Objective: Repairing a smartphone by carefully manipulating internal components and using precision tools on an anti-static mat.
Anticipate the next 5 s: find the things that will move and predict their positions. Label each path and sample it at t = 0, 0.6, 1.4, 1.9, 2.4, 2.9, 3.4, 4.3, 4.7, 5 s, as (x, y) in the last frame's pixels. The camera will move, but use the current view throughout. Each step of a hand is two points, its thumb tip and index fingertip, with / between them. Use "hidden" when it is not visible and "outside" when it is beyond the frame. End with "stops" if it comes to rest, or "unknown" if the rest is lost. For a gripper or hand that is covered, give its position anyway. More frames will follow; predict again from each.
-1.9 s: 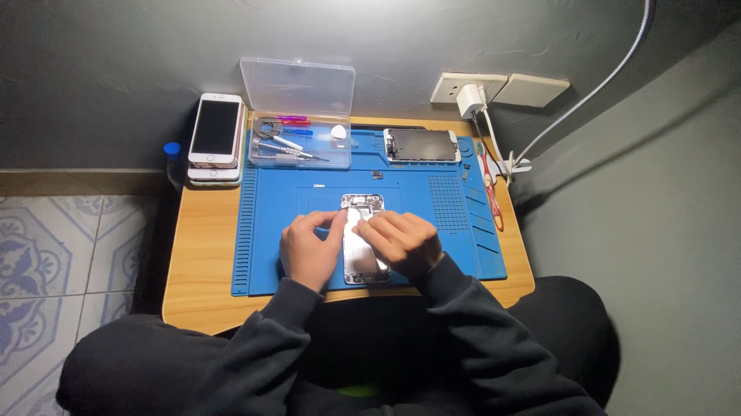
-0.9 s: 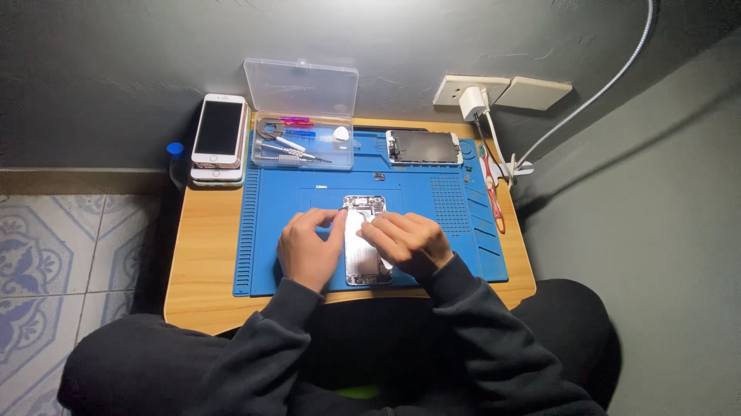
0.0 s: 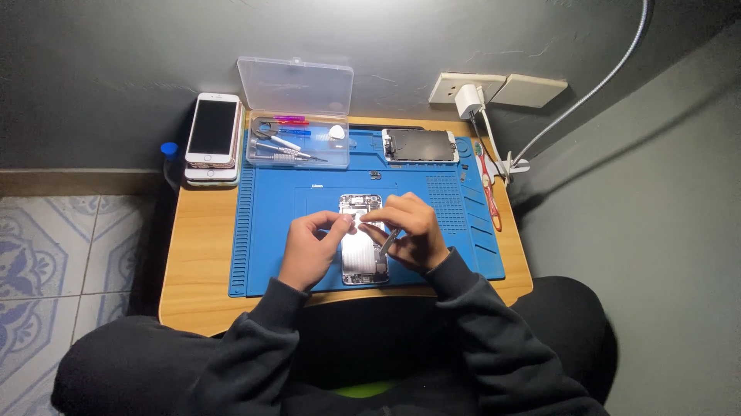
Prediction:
metal tweezers: (389, 242) (387, 237) (371, 242) (371, 240) (378, 232) (386, 223) (394, 213) (364, 207) (325, 178) (320, 185)
small metal phone bracket: hidden hidden hidden hidden hidden hidden (376, 221) (355, 214) hidden hidden
left hand: (351, 216)/(355, 223) (352, 216)/(354, 222) (355, 226)/(354, 229) (359, 228)/(358, 232) (363, 230)/(363, 232) (363, 229)/(364, 232) (358, 226)/(359, 229) (349, 218)/(353, 215) (308, 206)/(298, 193) (315, 209)/(303, 196)
right hand: (362, 225)/(362, 224) (363, 222)/(364, 224) (364, 244)/(370, 237) (373, 244)/(375, 234) (374, 238)/(377, 232) (374, 237)/(382, 234) (381, 223)/(379, 220) (362, 207)/(361, 209) (333, 180)/(328, 175) (330, 180)/(324, 175)

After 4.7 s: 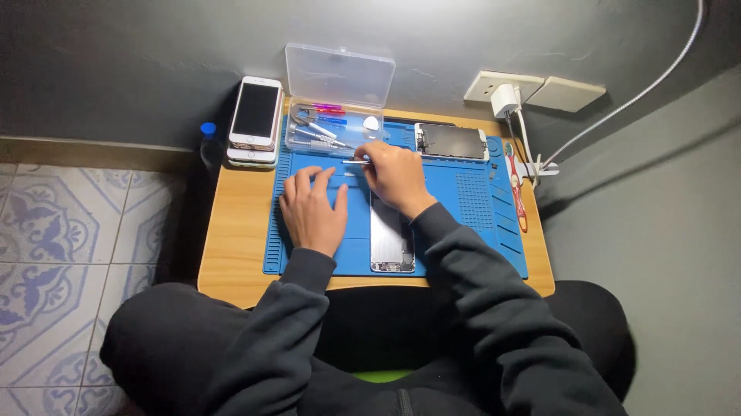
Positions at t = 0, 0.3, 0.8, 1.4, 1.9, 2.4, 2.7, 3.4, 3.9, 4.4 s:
metal tweezers: (358, 162) (352, 169) (350, 167) (348, 180) (346, 177) (396, 140) (399, 146) (382, 150) (380, 153) (375, 155)
left hand: (341, 187)/(332, 174) (346, 191)/(335, 178) (360, 198)/(340, 182) stops
right hand: (365, 165)/(361, 159) (362, 164)/(357, 159) (357, 159)/(356, 159) (360, 180)/(348, 170) (356, 178)/(346, 166) (407, 142)/(386, 147) (396, 142)/(386, 145) (375, 154)/(379, 155) (368, 153)/(370, 154) (364, 156)/(366, 156)

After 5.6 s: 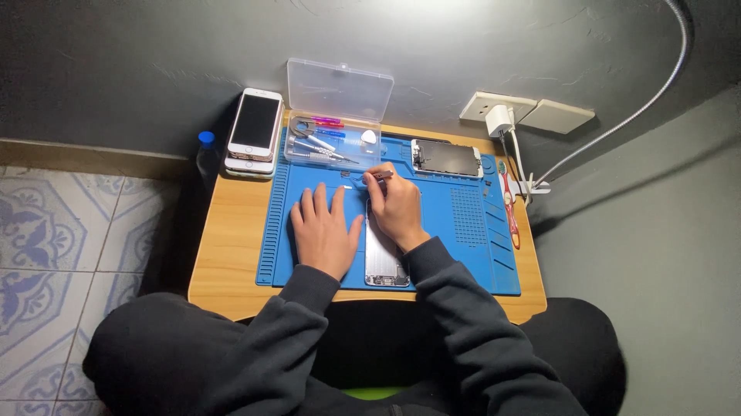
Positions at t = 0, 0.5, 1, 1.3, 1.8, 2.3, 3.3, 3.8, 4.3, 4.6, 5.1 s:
metal tweezers: (379, 177) (377, 174) (378, 173) (377, 174) (377, 178) (431, 153) (489, 199) (486, 200) (485, 200) (478, 198) (484, 202)
left hand: (360, 218)/(340, 192) (359, 219)/(340, 194) (360, 218)/(342, 194) (360, 218)/(341, 193) (360, 218)/(341, 192) (361, 214)/(341, 189) (390, 234)/(378, 208) stops
right hand: (368, 174)/(368, 177) (365, 174)/(366, 175) (366, 173)/(368, 175) (366, 174)/(367, 175) (365, 175)/(365, 175) (431, 170)/(433, 160) (482, 198)/(485, 193) (480, 201)/(481, 194) (475, 204)/(481, 190) (477, 205)/(484, 189) (486, 205)/(485, 190)

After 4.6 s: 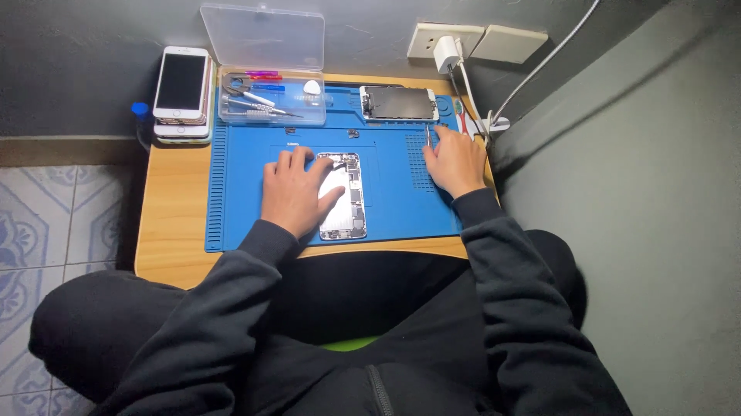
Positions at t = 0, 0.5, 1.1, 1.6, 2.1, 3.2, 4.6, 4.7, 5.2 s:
blue precision screwdriver: (265, 87) (265, 87) (265, 87) (265, 87) hidden (385, 150) (325, 137) stops
right hand: (430, 147)/(437, 129) (438, 145)/(438, 130) (439, 143)/(433, 133) (415, 117)/(412, 117) (285, 88)/(285, 83) (375, 149)/(376, 137) (322, 140)/(326, 120) stops

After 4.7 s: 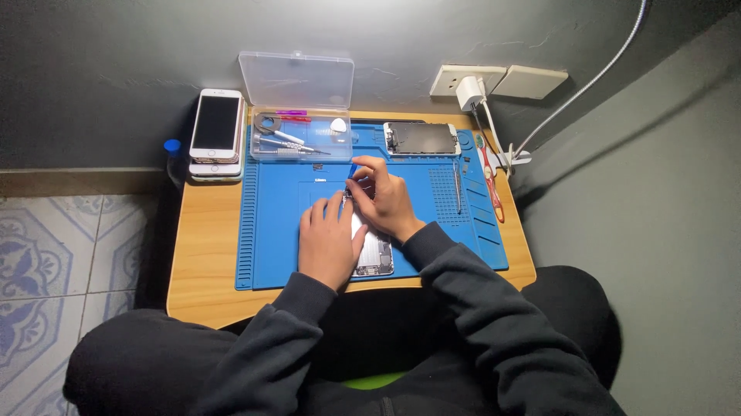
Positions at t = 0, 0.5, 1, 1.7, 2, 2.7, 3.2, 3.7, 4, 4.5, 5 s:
blue precision screwdriver: (351, 177) (349, 178) (347, 183) (348, 179) (347, 182) (350, 179) (349, 181) (348, 182) (350, 176) (359, 167) (378, 164)
left hand: (364, 227)/(350, 203) (362, 228)/(349, 206) (361, 228)/(349, 206) (362, 227)/(349, 205) (361, 228)/(349, 205) (357, 227)/(348, 206) (364, 224)/(352, 201) (368, 228)/(349, 201) (369, 227)/(349, 196) (374, 223)/(350, 195) (362, 207)/(352, 190)
right hand: (350, 181)/(355, 163) (347, 180)/(353, 165) (342, 179)/(343, 171) (346, 172)/(347, 166) (346, 175)/(342, 166) (351, 171)/(341, 159) (350, 171)/(342, 159) (346, 174)/(342, 159) (352, 171)/(347, 152) (360, 165)/(363, 139) (380, 158)/(388, 132)

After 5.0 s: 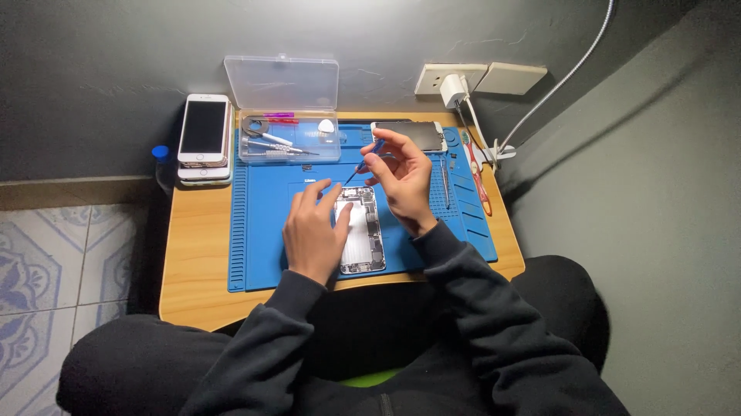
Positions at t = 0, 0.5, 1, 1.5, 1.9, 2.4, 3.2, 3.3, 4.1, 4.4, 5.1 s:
metal tweezers: (446, 184) (446, 184) (446, 184) (446, 184) (446, 184) (446, 184) (446, 184) (446, 184) (444, 171) (440, 173) (430, 177)
blue precision screwdriver: (365, 161) (374, 169) (374, 172) (382, 165) (382, 155) (316, 130) hidden hidden (283, 124) stops
left hand: (351, 204)/(341, 188) (360, 200)/(355, 191) (352, 195)/(351, 195) (348, 197)/(345, 198) (349, 201)/(343, 202) (351, 208)/(347, 207) (338, 198)/(335, 198) (338, 197)/(334, 197) (351, 212)/(344, 206) stops
right hand: (366, 155)/(373, 129) (375, 164)/(383, 137) (377, 165)/(386, 139) (390, 162)/(398, 160) (395, 156)/(398, 154) (318, 137)/(314, 129) (293, 130)/(287, 125) (294, 131)/(287, 124) (440, 178)/(440, 168) (430, 178)/(422, 174) (419, 173)/(416, 162)

